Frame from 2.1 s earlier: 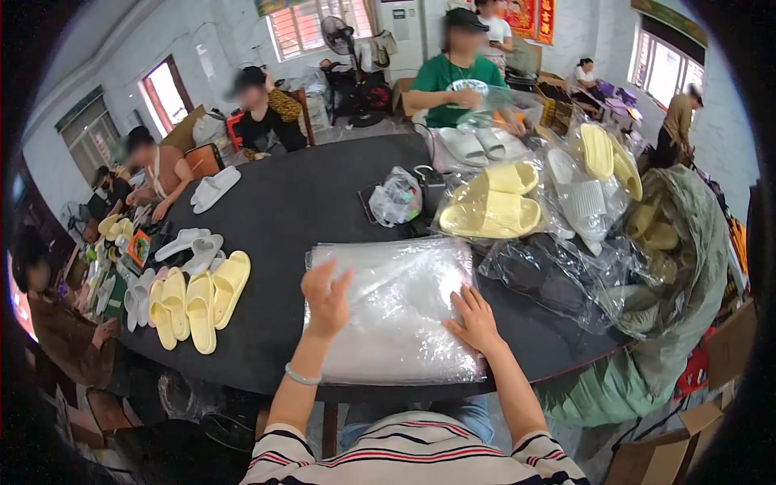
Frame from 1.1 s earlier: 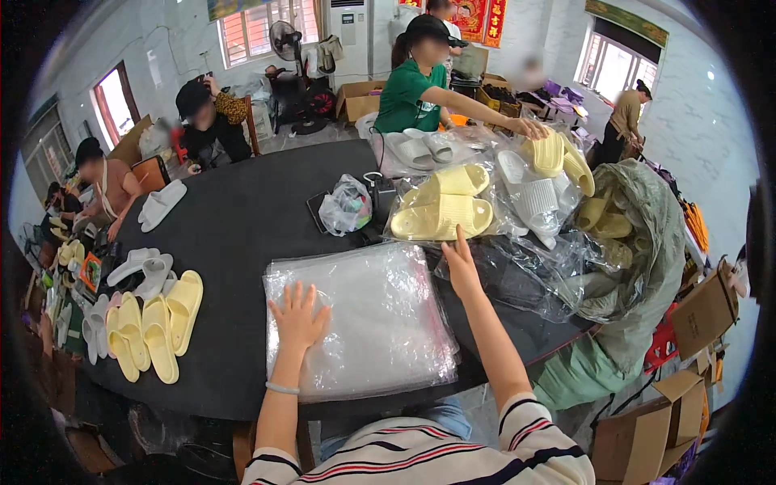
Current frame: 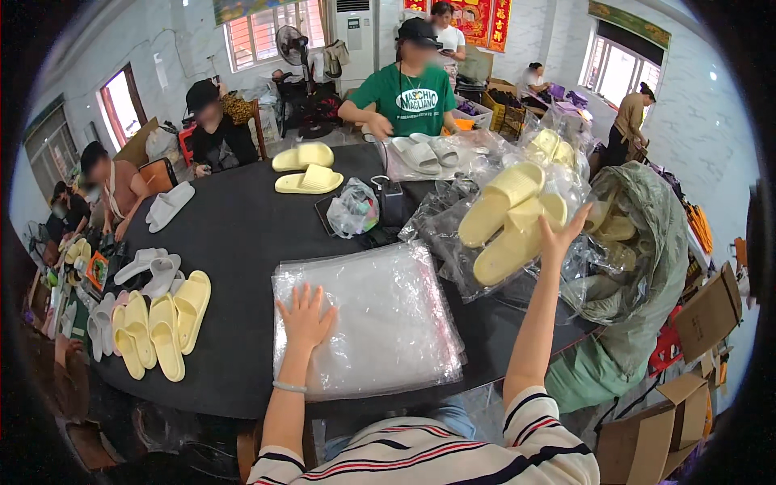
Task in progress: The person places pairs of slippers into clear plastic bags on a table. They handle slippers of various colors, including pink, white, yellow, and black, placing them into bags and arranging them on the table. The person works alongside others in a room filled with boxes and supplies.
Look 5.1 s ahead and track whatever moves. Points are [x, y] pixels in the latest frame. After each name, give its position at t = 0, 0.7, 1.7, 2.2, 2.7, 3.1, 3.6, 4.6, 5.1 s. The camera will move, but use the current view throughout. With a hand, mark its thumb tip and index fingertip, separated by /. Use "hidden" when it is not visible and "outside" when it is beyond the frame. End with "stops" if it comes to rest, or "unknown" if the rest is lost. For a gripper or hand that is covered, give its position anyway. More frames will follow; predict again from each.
pair of yellow slippers: [512, 224] [388, 324] [363, 335] [360, 332] [356, 336] stops
clear plastic bag: [515, 227] [393, 317] [363, 335] [365, 334] [368, 337] [359, 334] stops
left hand: [334, 310]/[318, 288] [316, 309]/[309, 295] [291, 330]/[279, 308] [274, 323]/[262, 309] [264, 336]/[264, 327] [270, 335]/[258, 325] [261, 335]/[259, 328] [277, 328]/[268, 322] [285, 335]/[270, 324]
right hand: [547, 213]/[592, 203] [386, 256]/[346, 214] [438, 331]/[443, 310] [449, 278]/[453, 260] [390, 350]/[374, 325] [346, 342]/[346, 330] [347, 339]/[346, 328] stops

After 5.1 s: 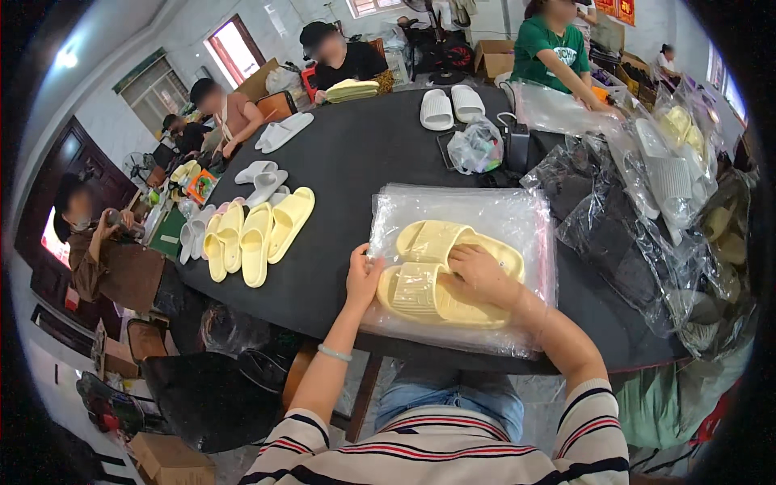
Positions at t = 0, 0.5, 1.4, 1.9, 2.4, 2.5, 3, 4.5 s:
pair of yellow slippers: [449, 274] [460, 264] [474, 265] [678, 291] [443, 244] [440, 249] [456, 252] [287, 228]
clear plastic bag: [456, 279] [455, 273] [467, 267] [477, 267] [472, 270] [470, 269] [461, 271] [461, 271]
left hand: [380, 261]/[368, 247] [366, 244]/[361, 232] [388, 209]/[391, 209] [404, 220]/[392, 201] [406, 226]/[398, 201] [403, 224]/[397, 200] [434, 245]/[445, 229] [317, 259]/[300, 243]
right hand: [448, 281]/[446, 264] [460, 269]/[463, 263] [487, 276]/[484, 263] [660, 301]/[664, 282] [472, 233]/[475, 231] [476, 243]/[474, 236] [525, 239]/[514, 236] [513, 251]/[507, 247]

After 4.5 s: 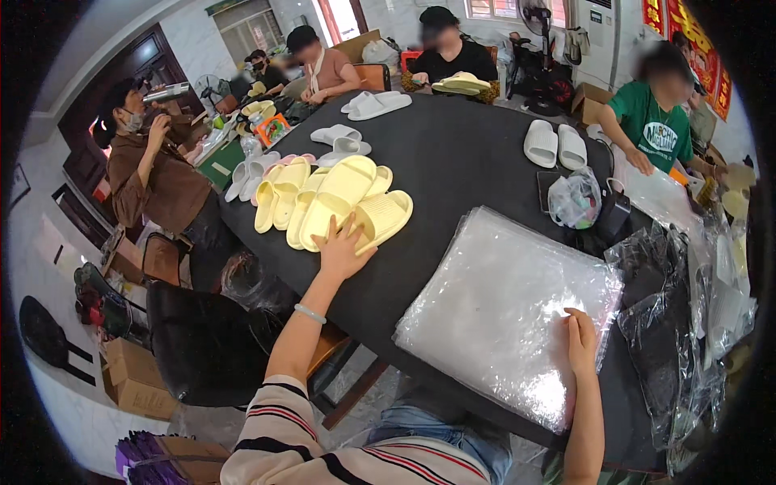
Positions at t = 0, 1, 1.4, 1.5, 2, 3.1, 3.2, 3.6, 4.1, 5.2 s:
pair of yellow slippers: [355, 209] [347, 190] stops
pair of black slippers: [655, 352] [655, 352] [655, 352] [655, 352] [655, 352] [675, 312] [627, 278] [512, 289] stops
clear plastic bag: [657, 358] [657, 358] [657, 358] [657, 358] [657, 358] [675, 317] [625, 285] [522, 290] [524, 292] [536, 298]
left hand: [375, 252]/[362, 228] [385, 221]/[367, 199] [471, 249]/[463, 224] [464, 254]/[459, 226] [458, 265]/[456, 232] [458, 255]/[462, 234] [456, 254]/[462, 236] [458, 247]/[462, 238] [458, 259]/[463, 245] [464, 255]/[457, 257]
right hand: [572, 319]/[568, 312] [557, 326]/[557, 315] [588, 316]/[614, 295] [581, 313]/[612, 290] [608, 343]/[639, 313] [667, 350]/[709, 327] [616, 347]/[663, 316] [567, 368]/[589, 343] [552, 375]/[554, 365] [641, 343]/[625, 315]

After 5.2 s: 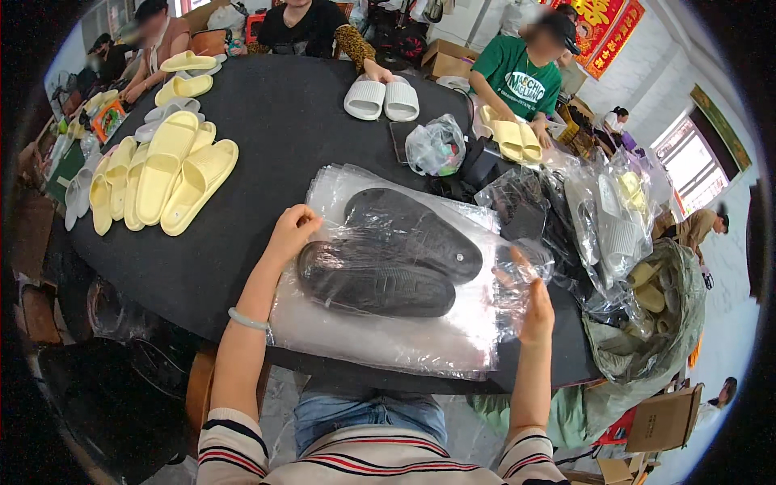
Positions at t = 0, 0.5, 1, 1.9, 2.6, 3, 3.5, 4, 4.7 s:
pair of black slippers: [388, 252] [388, 252] [378, 270] [552, 241] [411, 270] [419, 269] [417, 273] [417, 273] [115, 105]
clear plastic bag: [412, 255] [408, 275] [404, 274] [401, 278] [389, 276] stops
left hand: [321, 223]/[314, 225] [320, 225]/[317, 206] [313, 221]/[317, 203] [318, 221]/[321, 207] [316, 227]/[316, 209] [318, 306]/[336, 272] [340, 298]/[346, 279] [420, 270]/[413, 273] [129, 61]/[120, 50]
right hand: [545, 282]/[517, 257] [450, 296]/[450, 265] [379, 272]/[393, 260] [554, 254]/[558, 237] [429, 279]/[425, 258] [428, 273]/[423, 256] [448, 258]/[441, 240] [478, 243]/[459, 236] [440, 271]/[440, 255]

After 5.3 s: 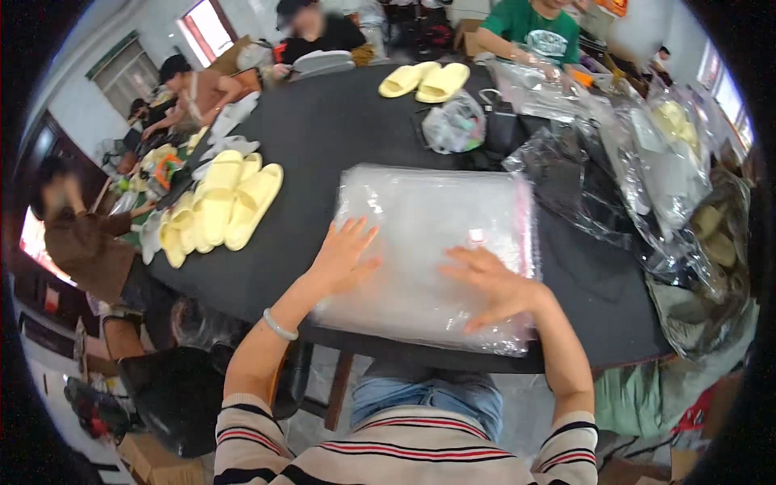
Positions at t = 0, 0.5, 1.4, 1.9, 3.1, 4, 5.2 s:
pair of black slippers: [570, 182] [570, 182] [587, 159] [427, 256] [428, 255] [427, 254] [559, 265]
clear plastic bag: [567, 182] [567, 182] [586, 168] [432, 263] [435, 256] [438, 261] [443, 255]
left hand: [377, 263]/[373, 229] [380, 270]/[372, 233] [381, 269]/[371, 234] [356, 247]/[370, 231] [357, 204]/[355, 193] [362, 210]/[361, 197] [362, 207]/[366, 199]
right hand: [469, 330]/[447, 268] [495, 329]/[473, 296] [625, 198]/[619, 198] [515, 255]/[524, 264] [515, 250]/[505, 265] [442, 259]/[438, 232] [587, 279]/[587, 265]

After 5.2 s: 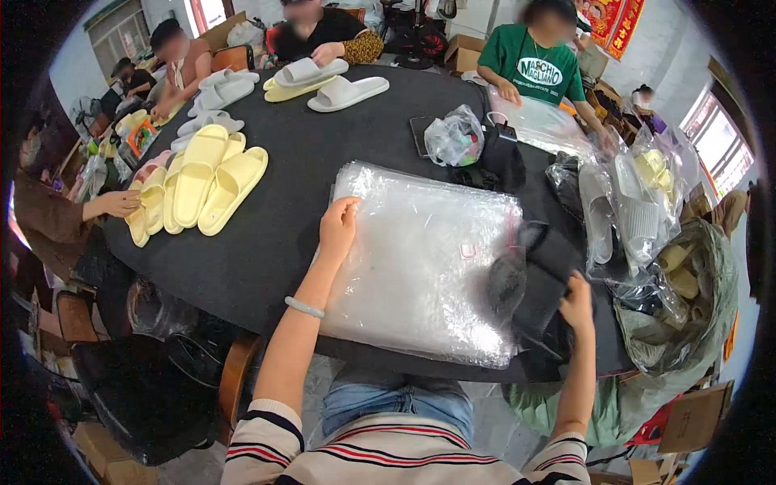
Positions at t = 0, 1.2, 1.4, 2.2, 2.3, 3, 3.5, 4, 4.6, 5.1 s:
pair of black slippers: [536, 285] [436, 260] [434, 260] [281, 240] [216, 205] [176, 145] stops
bagged pair of white slippers: [633, 218] [633, 218] [633, 218] [633, 218] [633, 218] [633, 218] [633, 218] [633, 218] [628, 225] [547, 275]
left hand: [353, 206]/[358, 199] [374, 217]/[374, 200] [445, 263]/[438, 253] [253, 158]/[227, 166] [206, 119]/[187, 128] [325, 208]/[324, 172] [385, 244]/[381, 211] [387, 246]/[382, 214] [390, 245]/[384, 213] [397, 245]/[387, 212]
right hand: [561, 300]/[563, 288] [497, 246]/[496, 233] [492, 246]/[491, 235] [490, 247]/[485, 235] [488, 251]/[486, 236] [474, 263]/[478, 243] [460, 337]/[447, 286] [602, 271]/[615, 239] [606, 259]/[610, 236] [521, 202]/[520, 195]

